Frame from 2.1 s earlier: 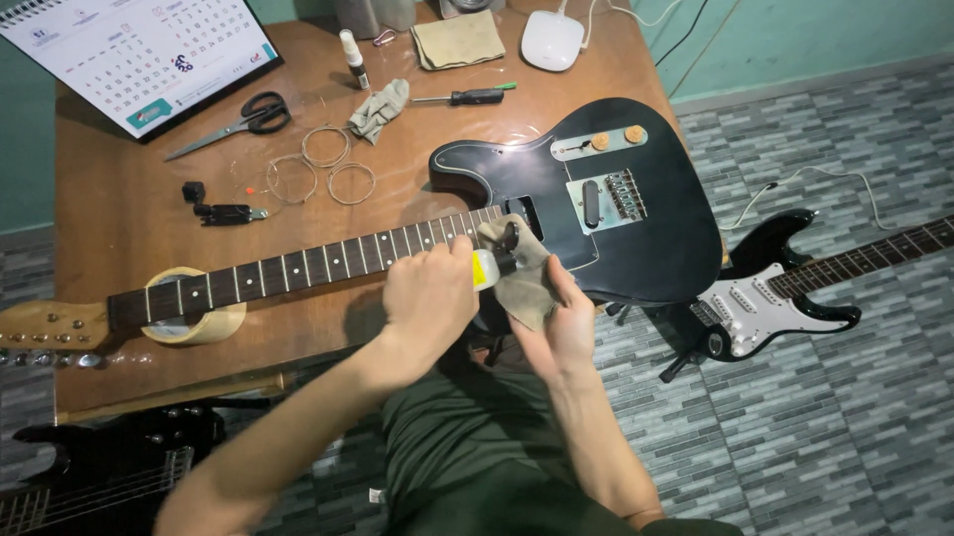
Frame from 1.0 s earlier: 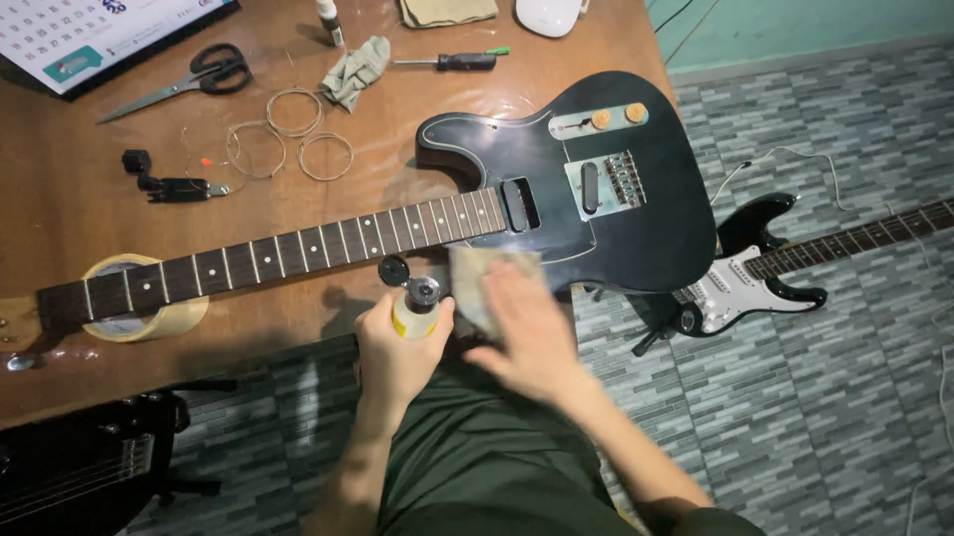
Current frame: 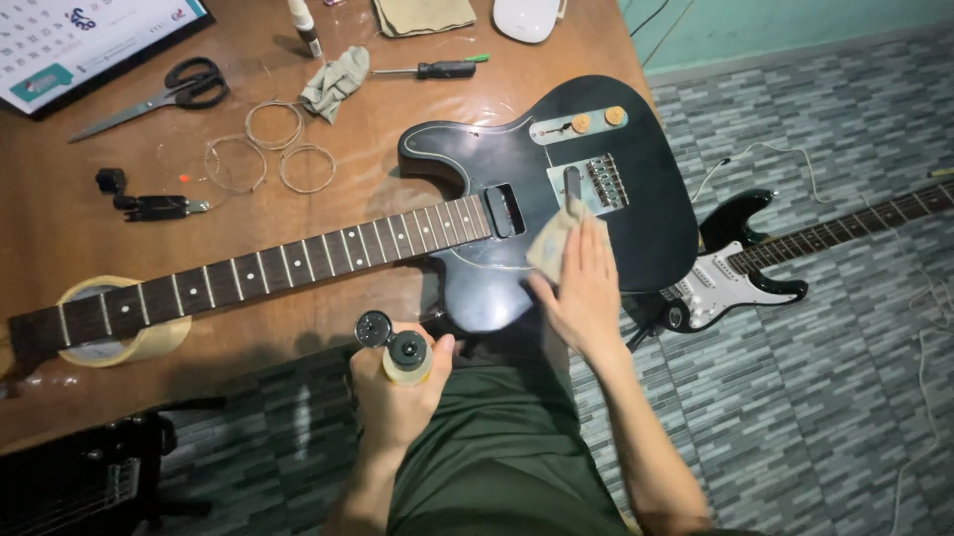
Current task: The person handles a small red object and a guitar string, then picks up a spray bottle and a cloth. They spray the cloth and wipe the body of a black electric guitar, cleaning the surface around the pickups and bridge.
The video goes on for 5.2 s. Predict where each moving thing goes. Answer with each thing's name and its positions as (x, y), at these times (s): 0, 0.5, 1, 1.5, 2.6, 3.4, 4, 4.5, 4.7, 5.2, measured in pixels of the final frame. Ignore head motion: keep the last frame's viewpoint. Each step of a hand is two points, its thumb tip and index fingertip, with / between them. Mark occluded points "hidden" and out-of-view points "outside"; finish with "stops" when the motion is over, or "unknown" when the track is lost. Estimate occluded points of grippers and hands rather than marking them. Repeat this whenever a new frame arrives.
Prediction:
yellow-labelled polish bottle with black cap: (407, 362) (415, 370) (424, 374) (426, 381) (346, 201) (275, 67) outside outside outside outside
beige polishing cloth: (562, 243) (566, 242) (592, 255) (511, 278) (597, 247) (629, 228) (599, 239) (572, 263) (660, 188) (631, 131)
left hand: (448, 337)/(430, 354) (456, 345)/(439, 360) (466, 348)/(449, 362) (467, 357)/(451, 367) (384, 202)/(362, 196) (244, 18)/outside outside outside outside (258, 98)/(223, 83)
right hand: (514, 276)/(555, 229) (500, 278)/(562, 221) (509, 296)/(551, 241) (445, 309)/(524, 267) (527, 275)/(584, 230) (585, 249)/(622, 226) (548, 275)/(600, 229) (548, 314)/(582, 238) (617, 223)/(663, 185) (626, 165)/(619, 133)

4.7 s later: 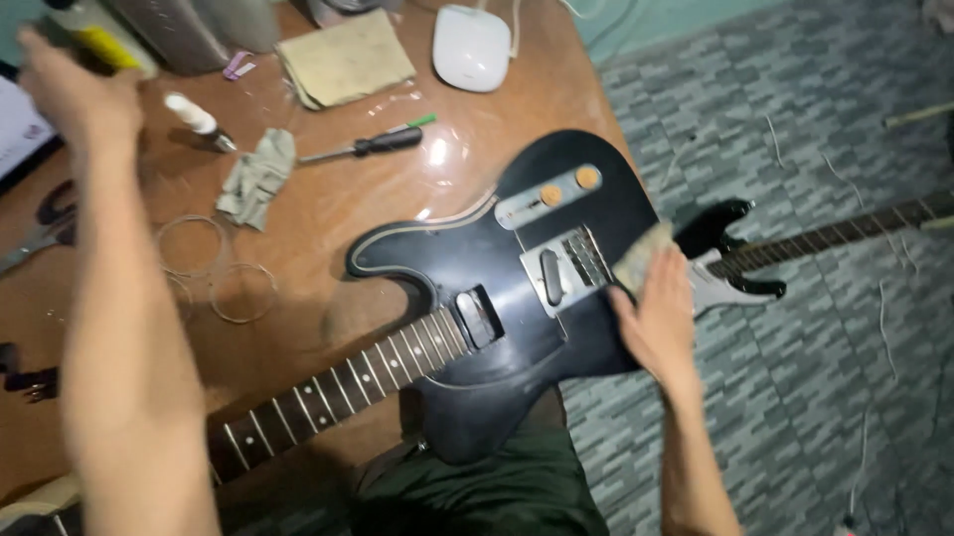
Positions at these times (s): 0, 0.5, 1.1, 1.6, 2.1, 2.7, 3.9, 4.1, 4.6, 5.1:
beige polishing cloth: (648, 259) (613, 214) (642, 251) (502, 405) (505, 414) (552, 367) (434, 420) (493, 402) (494, 397) (519, 405)
left hand: (149, 66)/(43, 27) (169, 241)/(120, 233) (411, 452)/(404, 444) (401, 443)/(433, 420) (365, 471)/(405, 428) (353, 457)/(397, 420) (334, 475)/(376, 434) (383, 462)/(389, 437) (450, 424)/(413, 412) (394, 455)/(375, 444)
right hand: (606, 301)/(651, 254) (613, 258)/(599, 211) (614, 341)/(613, 251) (498, 485)/(504, 383) (490, 449)/(499, 391) (500, 444)/(529, 354) (403, 535)/(417, 409) (460, 495)/(477, 388) (517, 471)/(540, 391) (463, 512)/(493, 416)

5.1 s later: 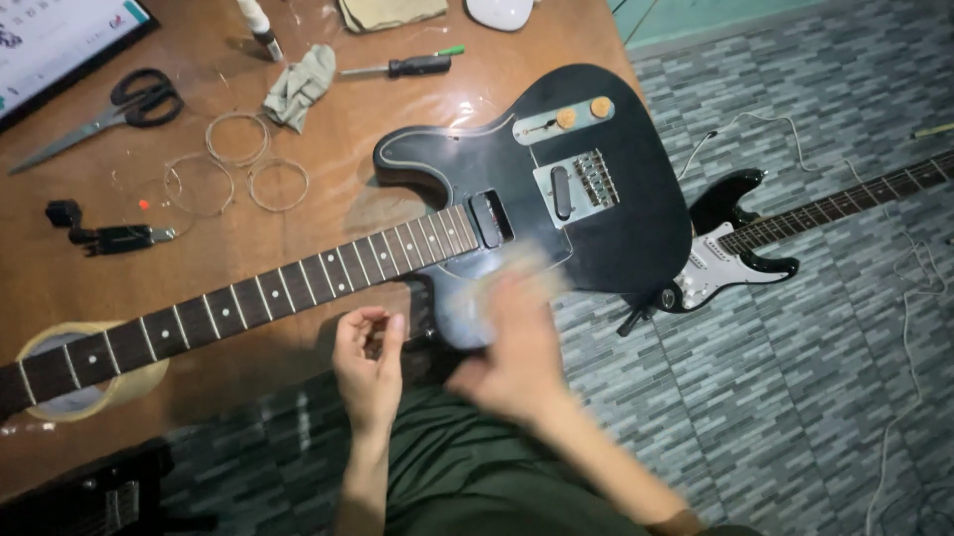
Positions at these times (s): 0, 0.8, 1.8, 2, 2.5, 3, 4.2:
beige polishing cloth: (514, 287) (489, 269) (526, 299) (560, 287) (574, 232) (667, 220) (555, 283)
left hand: (396, 320)/(378, 313) (349, 328)/(383, 319) (356, 340)/(393, 334) (356, 336)/(394, 334) (363, 333)/(402, 335) (372, 328)/(408, 331) (424, 302)/(427, 288)
right hand: (454, 383)/(489, 295) (406, 322)/(480, 251) (484, 373)/(521, 293) (540, 355)/(551, 286) (497, 282)/(552, 228) (599, 227)/(647, 206) (520, 354)/(546, 285)

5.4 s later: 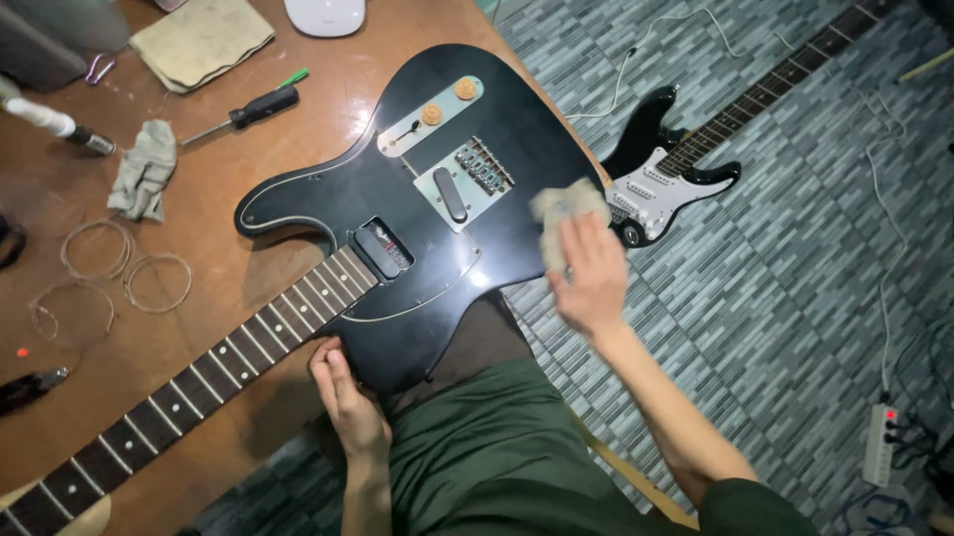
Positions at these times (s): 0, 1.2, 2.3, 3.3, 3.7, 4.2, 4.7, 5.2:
beige polishing cloth: (569, 217) (537, 238) (503, 98) (486, 72) (368, 89) (420, 50) (397, 75) (496, 110)
left hand: (328, 356)/(338, 339) (341, 349)/(336, 336) (359, 349)/(337, 346) (358, 342)/(338, 339) (358, 340)/(339, 338) (355, 341)/(338, 336) (354, 341)/(333, 335) (409, 141)/(395, 108)
right hand: (536, 285)/(550, 228) (516, 303)/(538, 231) (513, 129)/(498, 92) (425, 88)/(485, 64) (314, 131)/(366, 80) (344, 69)/(424, 100) (372, 118)/(390, 89) (516, 127)/(503, 107)

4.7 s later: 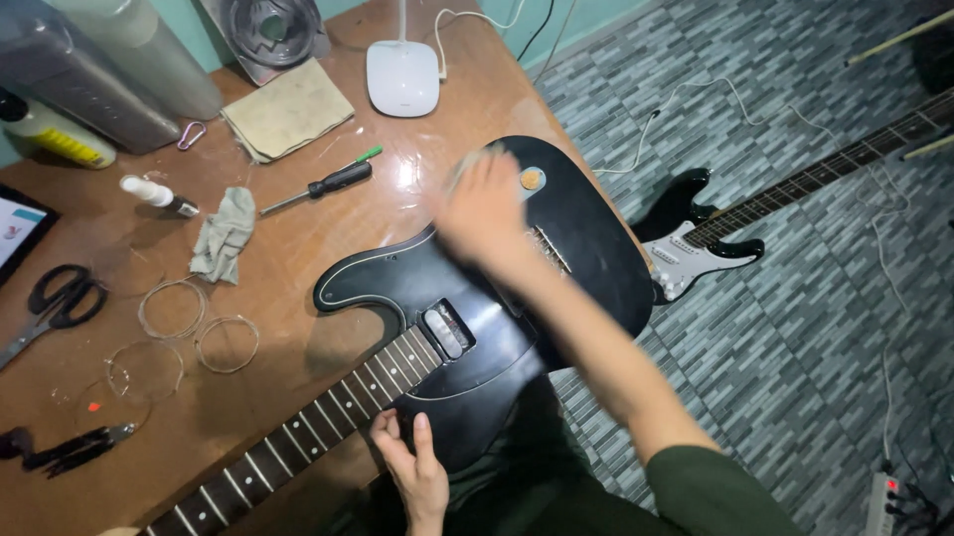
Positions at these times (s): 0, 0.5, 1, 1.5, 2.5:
beige polishing cloth: (477, 173) (560, 205) (532, 187) (542, 195) (450, 214)
left hand: (417, 421)/(394, 411) (495, 246)/(486, 218) (482, 219)/(483, 207) (350, 377)/(349, 364) (515, 387)/(514, 379)
right hand: (451, 211)/(467, 183) (578, 222)/(568, 204) (544, 212)/(541, 207) (534, 217)/(536, 226) (470, 203)/(463, 205)

